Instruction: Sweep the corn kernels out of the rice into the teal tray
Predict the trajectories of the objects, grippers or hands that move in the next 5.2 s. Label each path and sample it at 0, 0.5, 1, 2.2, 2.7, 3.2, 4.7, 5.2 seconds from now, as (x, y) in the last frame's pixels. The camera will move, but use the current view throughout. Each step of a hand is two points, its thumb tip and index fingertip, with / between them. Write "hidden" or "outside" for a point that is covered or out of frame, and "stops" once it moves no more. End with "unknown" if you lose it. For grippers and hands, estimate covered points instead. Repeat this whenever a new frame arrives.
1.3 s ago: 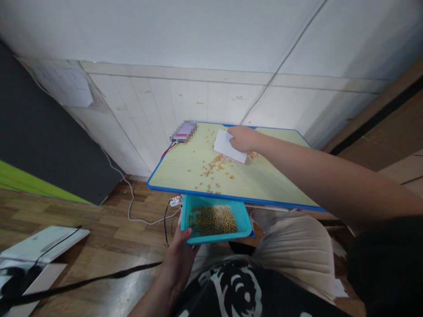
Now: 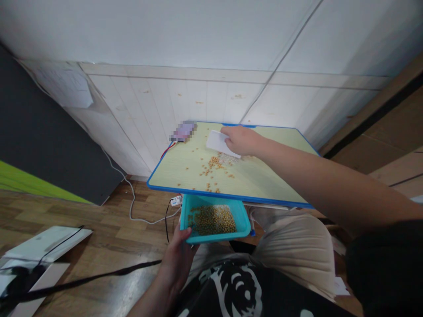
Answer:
teal plastic tray: (215, 218) (214, 219) (199, 216) (211, 219) (219, 218) (228, 219) stops
white paper card: (222, 144) (174, 165) (173, 177) (212, 179) (221, 180) (227, 182) (227, 167) (238, 160)
left hand: (191, 225)/(191, 212) (190, 227)/(190, 214) (176, 228)/(177, 220) (188, 226)/(189, 216) (197, 223)/(196, 211) (205, 221)/(206, 210) (209, 223)/(208, 211) (208, 225)/(207, 213)
right hand: (227, 140)/(221, 139) (186, 155)/(183, 161) (185, 167)/(175, 172) (226, 176)/(216, 181) (236, 177)/(225, 184) (241, 179)/(232, 184) (232, 159)/(225, 160) (242, 153)/(236, 155)

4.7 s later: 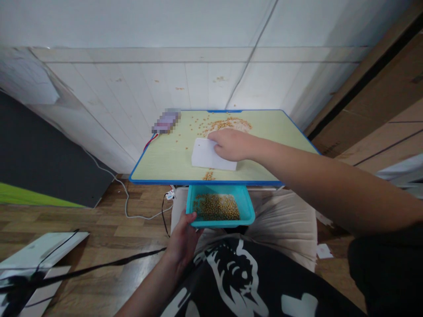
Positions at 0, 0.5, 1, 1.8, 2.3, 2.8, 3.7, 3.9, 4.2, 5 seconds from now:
teal plastic tray: (219, 206) (219, 207) (217, 207) (210, 207) (211, 206) (210, 206) (183, 204) (182, 203) (183, 204) (218, 205)
white paper card: (213, 155) (224, 147) (215, 155) (214, 165) (216, 165) (215, 168) (178, 161) (178, 164) (182, 164) (268, 155)
left hand: (197, 211)/(197, 199) (196, 213)/(197, 202) (194, 214)/(195, 206) (187, 213)/(188, 201) (188, 213)/(188, 200) (188, 213)/(188, 200) (161, 217)/(162, 207) (160, 216)/(162, 209) (162, 216)/(163, 210) (197, 212)/(196, 201)
right hand: (216, 146)/(210, 147) (228, 139)/(222, 142) (219, 146)/(213, 150) (218, 158)/(213, 162) (220, 159)/(214, 164) (219, 160)/(213, 164) (177, 154)/(171, 156) (178, 157)/(172, 161) (184, 159)/(179, 162) (271, 153)/(270, 147)

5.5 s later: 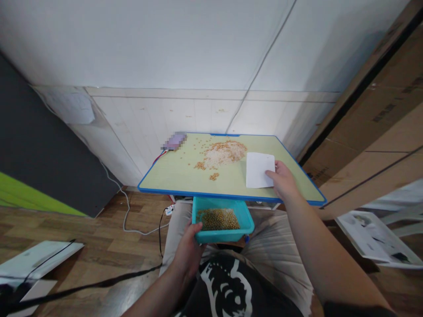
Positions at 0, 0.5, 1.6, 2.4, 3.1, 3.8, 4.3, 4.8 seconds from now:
white paper card: (260, 170) (263, 164) (172, 152) (177, 155) (192, 163) (200, 170) (205, 174) (210, 176)
right hand: (264, 172)/(268, 164) (264, 170)/(267, 164) (183, 146)/(180, 149) (186, 151)/(183, 154) (202, 155)/(195, 159) (210, 163)/(202, 165) (215, 166)/(207, 169) (220, 168)/(210, 172)

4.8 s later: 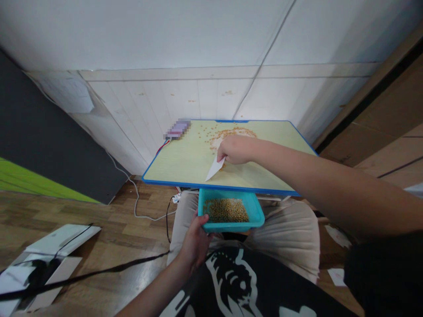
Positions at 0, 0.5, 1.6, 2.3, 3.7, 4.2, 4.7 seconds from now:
teal plastic tray: (229, 210) (229, 210) (233, 211) (234, 211) (237, 211) stops
white paper card: (216, 166) (221, 168) (227, 167) (231, 150) (236, 151) (232, 152) (232, 161)
right hand: (227, 158)/(217, 162) (234, 161)/(222, 165) (241, 158)/(229, 161) (246, 147)/(241, 148) (252, 152)/(247, 152) (245, 151)/(242, 153) (249, 158)/(243, 160)

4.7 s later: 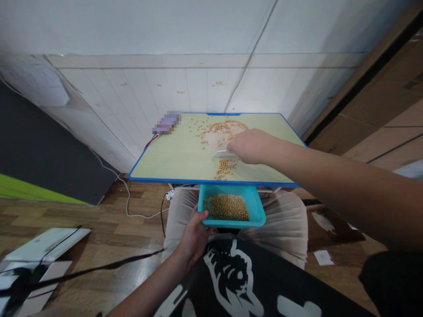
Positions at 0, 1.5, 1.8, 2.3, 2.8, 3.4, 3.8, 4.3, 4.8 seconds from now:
white paper card: (225, 155) (229, 147) (226, 154) (225, 158) (225, 160) (226, 165) (228, 167) (230, 163) (248, 143)
right hand: (241, 151)/(235, 154) (239, 149)/(232, 144) (233, 150)/(227, 149) (230, 155)/(222, 155) (231, 156)/(223, 157) (230, 160)/(223, 160) (232, 162)/(226, 163) (236, 158)/(231, 159) (253, 142)/(245, 141)

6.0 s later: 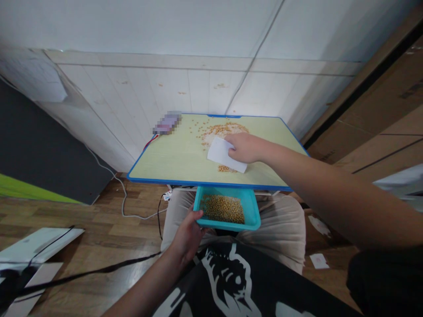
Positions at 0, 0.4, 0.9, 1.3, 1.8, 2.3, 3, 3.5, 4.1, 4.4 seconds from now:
teal plastic tray: (226, 208) (225, 208) (225, 207) (226, 207) (226, 206) (225, 205) (225, 204) (225, 204) (214, 204) (203, 203)
white paper card: (227, 154) (227, 156) (225, 157) (225, 161) (227, 162) (228, 166) (228, 171) (231, 165) (201, 148) (182, 151)
left hand: (204, 210)/(206, 202) (204, 210)/(205, 201) (204, 209)/(206, 201) (205, 208)/(207, 199) (205, 206)/(207, 198) (205, 205)/(207, 196) (204, 204)/(208, 195) (204, 204)/(207, 196) (193, 206)/(195, 197) (181, 208)/(183, 197)
right hand: (230, 151)/(226, 149) (230, 153)/(225, 151) (231, 155)/(223, 155) (232, 158)/(226, 160) (233, 160)/(227, 162) (233, 162)/(226, 164) (233, 167)/(228, 168) (237, 160)/(232, 162) (207, 143)/(203, 144) (191, 148)/(186, 149)

